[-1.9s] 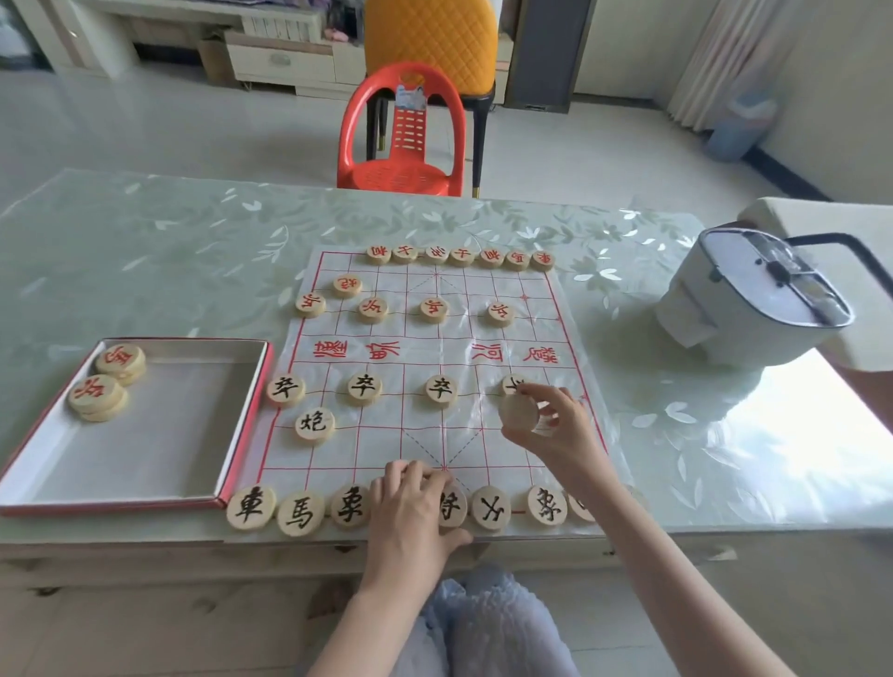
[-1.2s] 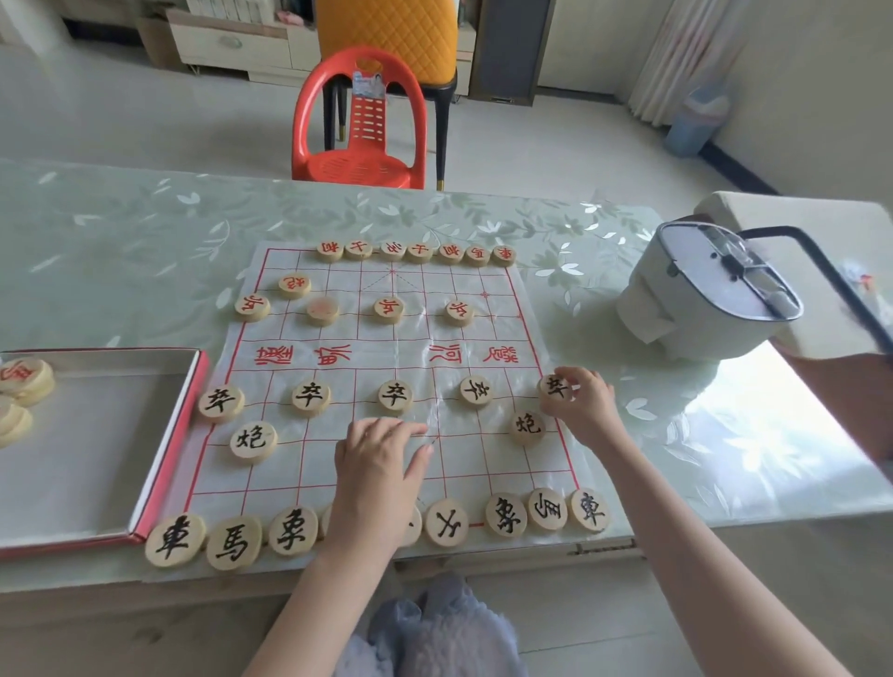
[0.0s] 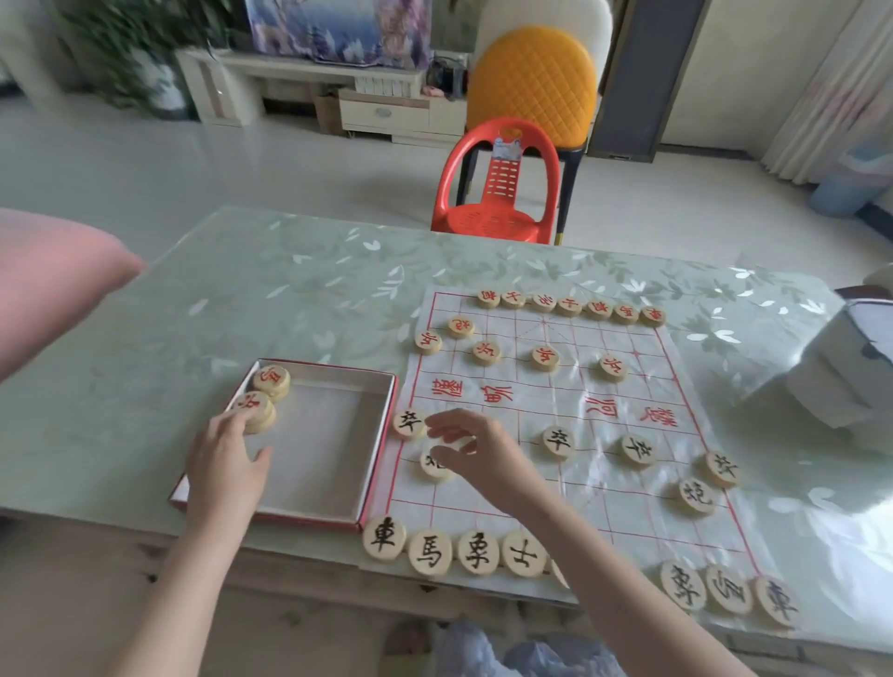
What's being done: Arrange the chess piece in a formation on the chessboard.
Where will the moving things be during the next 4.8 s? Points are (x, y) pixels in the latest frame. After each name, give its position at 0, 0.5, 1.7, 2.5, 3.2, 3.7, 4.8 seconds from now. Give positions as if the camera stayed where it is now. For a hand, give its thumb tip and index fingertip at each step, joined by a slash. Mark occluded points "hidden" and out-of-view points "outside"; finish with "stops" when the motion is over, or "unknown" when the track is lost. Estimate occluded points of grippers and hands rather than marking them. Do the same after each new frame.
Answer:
wooden disc, red cannon 炮: (258, 422) (261, 418) (482, 392) (637, 345) stops
wooden disc, red soldier 兵: (251, 406) (248, 408) (356, 412) (555, 372) (613, 390) (675, 373) (673, 375)
left hand: (258, 460)/(254, 423) (267, 426)/(247, 385) (390, 430)/(366, 385) (577, 390)/(560, 345) (630, 410)/(609, 359) (600, 389)/(599, 361) (302, 399)/(300, 366)
right hand: (434, 447)/(425, 418) (379, 450)/(365, 431) (472, 411)/(476, 375) (635, 355)/(627, 331) (619, 387)/(614, 387) (682, 364)/(676, 363) (470, 378)/(463, 369)

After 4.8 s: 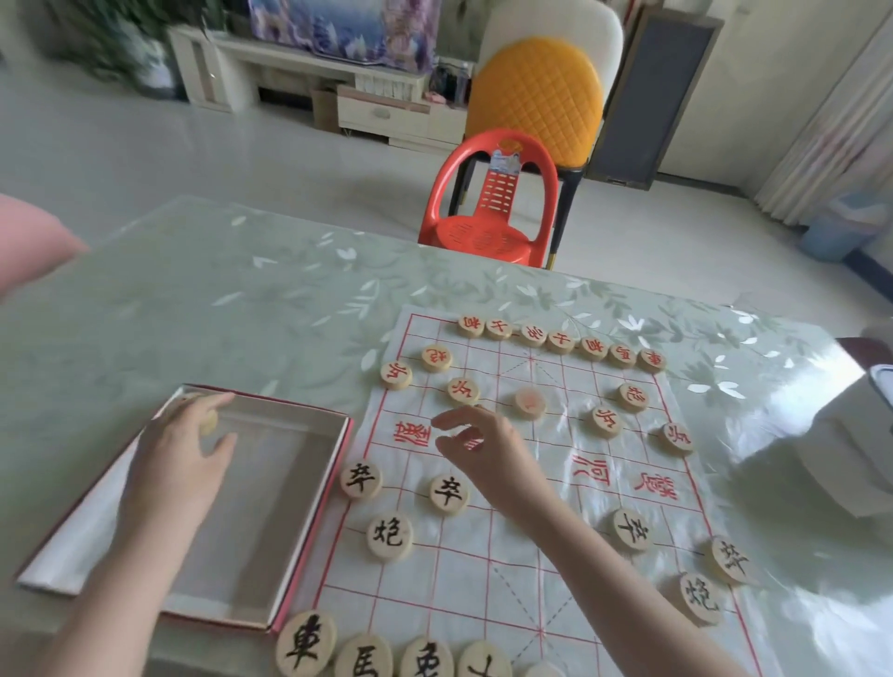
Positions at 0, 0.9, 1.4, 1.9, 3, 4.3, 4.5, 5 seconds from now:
wooden disc, red horse 馬: (205, 417) (142, 427) (114, 444) (321, 366) (431, 318) (442, 316) stops
wooden disc, red chariot 車: (185, 424) (185, 424) (191, 435) (411, 347) (454, 318) (411, 311) stops
left hand: (225, 444)/(228, 402) (174, 444)/(131, 407) (154, 469)/(113, 422) (350, 392)/(321, 353) (430, 315)/(410, 298) (414, 322)/(425, 303) (412, 319)/(423, 301) (415, 313)/(427, 302)
right hand: (438, 434)/(430, 421) (269, 441)/(251, 419) (193, 445)/(205, 423) (396, 361)/(414, 324) (442, 322)/(458, 295) (448, 323)/(443, 309) (449, 325)/(440, 307) (454, 344)/(444, 329)

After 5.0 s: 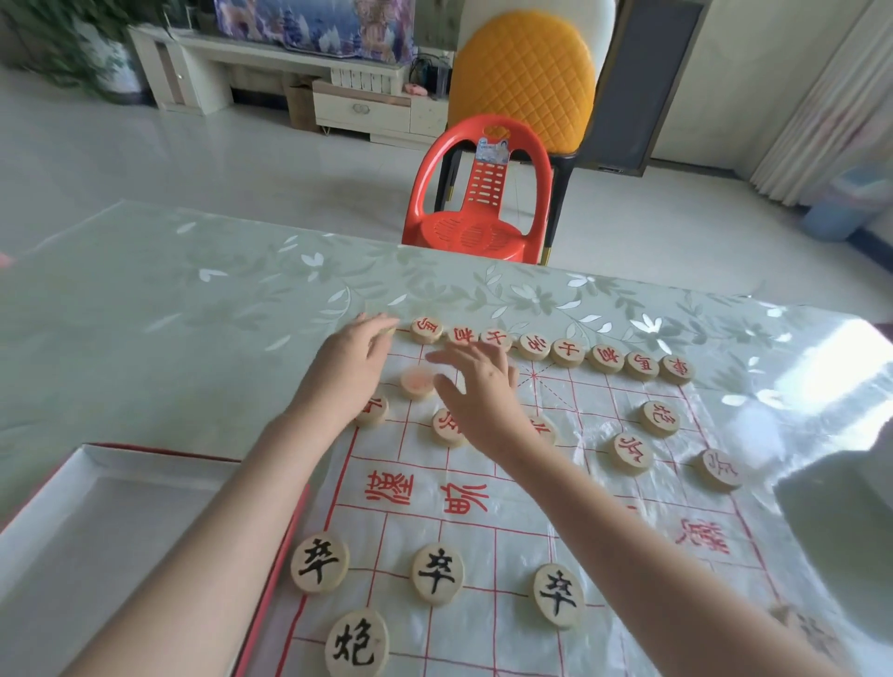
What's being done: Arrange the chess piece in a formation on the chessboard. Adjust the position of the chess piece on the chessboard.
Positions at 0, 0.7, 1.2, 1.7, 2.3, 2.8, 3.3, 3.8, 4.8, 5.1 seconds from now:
left hand: (385, 332)/(400, 316) outside outside outside outside outside outside outside outside outside
right hand: (437, 370)/(424, 349) outside outside outside outside outside outside outside outside outside

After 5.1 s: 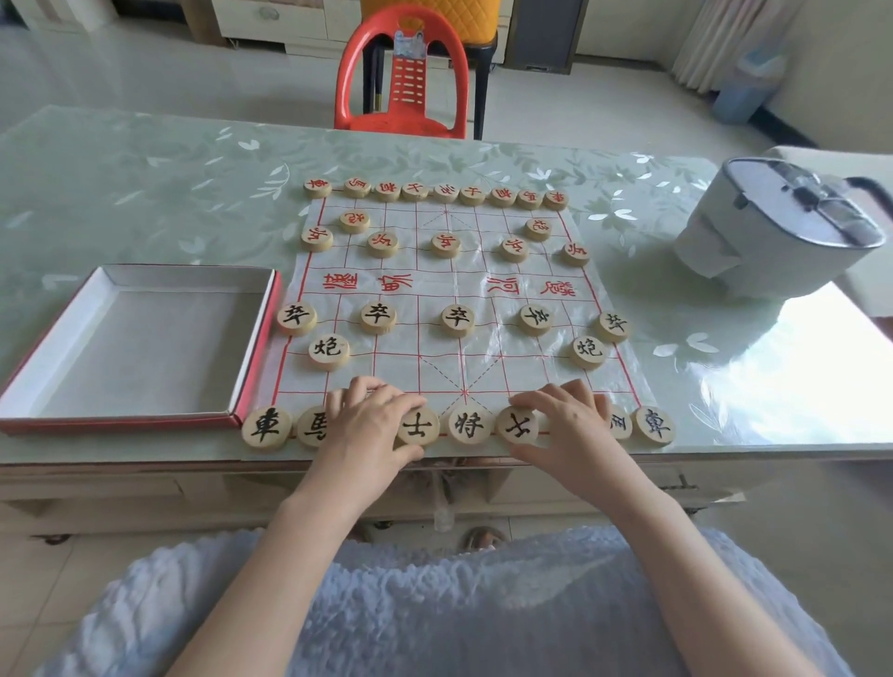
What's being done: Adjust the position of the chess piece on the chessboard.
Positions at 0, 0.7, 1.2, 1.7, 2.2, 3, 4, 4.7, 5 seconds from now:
left hand: (432, 434)/(432, 380) (433, 435)/(429, 382) (433, 437)/(431, 380) (525, 427)/(521, 370) (541, 430)/(542, 374) (634, 415)/(636, 366) (600, 437)/(587, 370) (597, 443)/(583, 386) (577, 440)/(575, 372)
right hand: (504, 437)/(507, 389) (448, 446)/(464, 386) (455, 444)/(455, 386) (576, 439)/(577, 385) (562, 437)/(569, 396) (651, 454)/(660, 401) (595, 439)/(617, 402) (611, 444)/(628, 387) (640, 449)/(646, 398)

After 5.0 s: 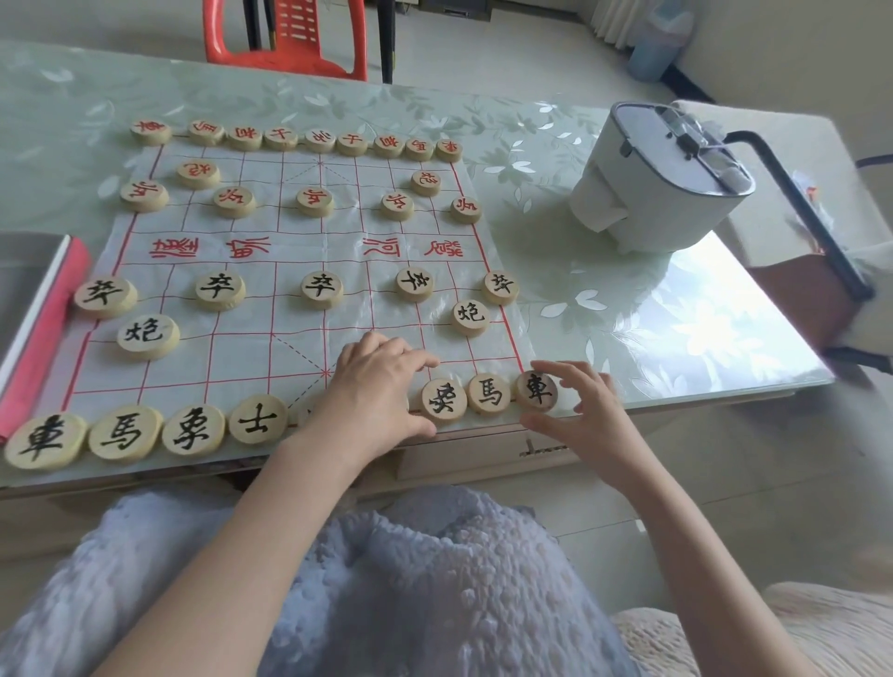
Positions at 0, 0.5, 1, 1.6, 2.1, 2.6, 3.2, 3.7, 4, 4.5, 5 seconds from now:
left hand: (448, 417)/(448, 342) (417, 417)/(422, 348) (400, 419)/(396, 363) (405, 426)/(395, 357) (400, 420)/(396, 362) (399, 419)/(393, 364) (386, 379)/(372, 322) (228, 285)/(239, 261) (89, 330)/(97, 308) (169, 346)/(127, 302) (173, 354)/(145, 315)
right hand: (519, 418)/(526, 364) (484, 410)/(493, 355) (424, 412)/(420, 367) (511, 415)/(517, 350) (526, 415)/(526, 365) (431, 413)/(432, 355) (457, 391)/(457, 343) (483, 298)/(492, 264) (461, 301)/(469, 270) (478, 328)/(497, 297) (453, 318)/(471, 292)

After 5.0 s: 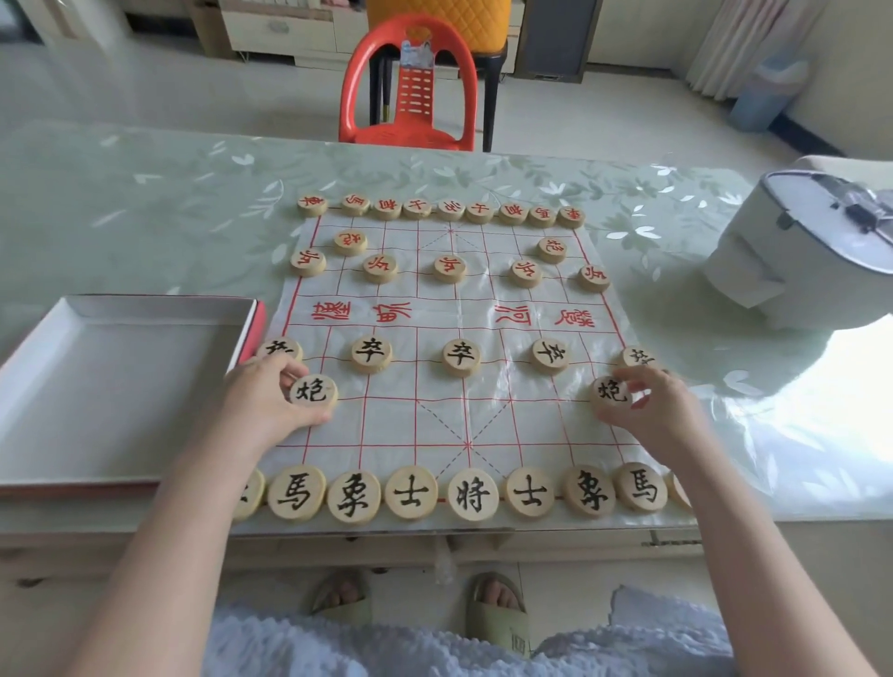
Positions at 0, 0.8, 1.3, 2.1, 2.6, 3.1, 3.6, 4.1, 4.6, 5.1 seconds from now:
left hand: (331, 413)/(310, 375) (327, 410)/(305, 365) (396, 360)/(397, 330) (480, 366)/(470, 317) (481, 367)/(464, 324) (484, 360)/(467, 310) (506, 355)/(507, 320) (463, 341)/(464, 309) (268, 347)/(269, 317) (297, 368)/(273, 334)
right hand: (593, 396)/(610, 368) (589, 396)/(610, 362) (533, 353)/(571, 329) (525, 353)/(572, 340) (543, 362)/(554, 314) (557, 347)/(576, 319) (629, 372)/(640, 338) (620, 362)/(651, 324) (381, 346)/(392, 309) (351, 356)/(369, 317)

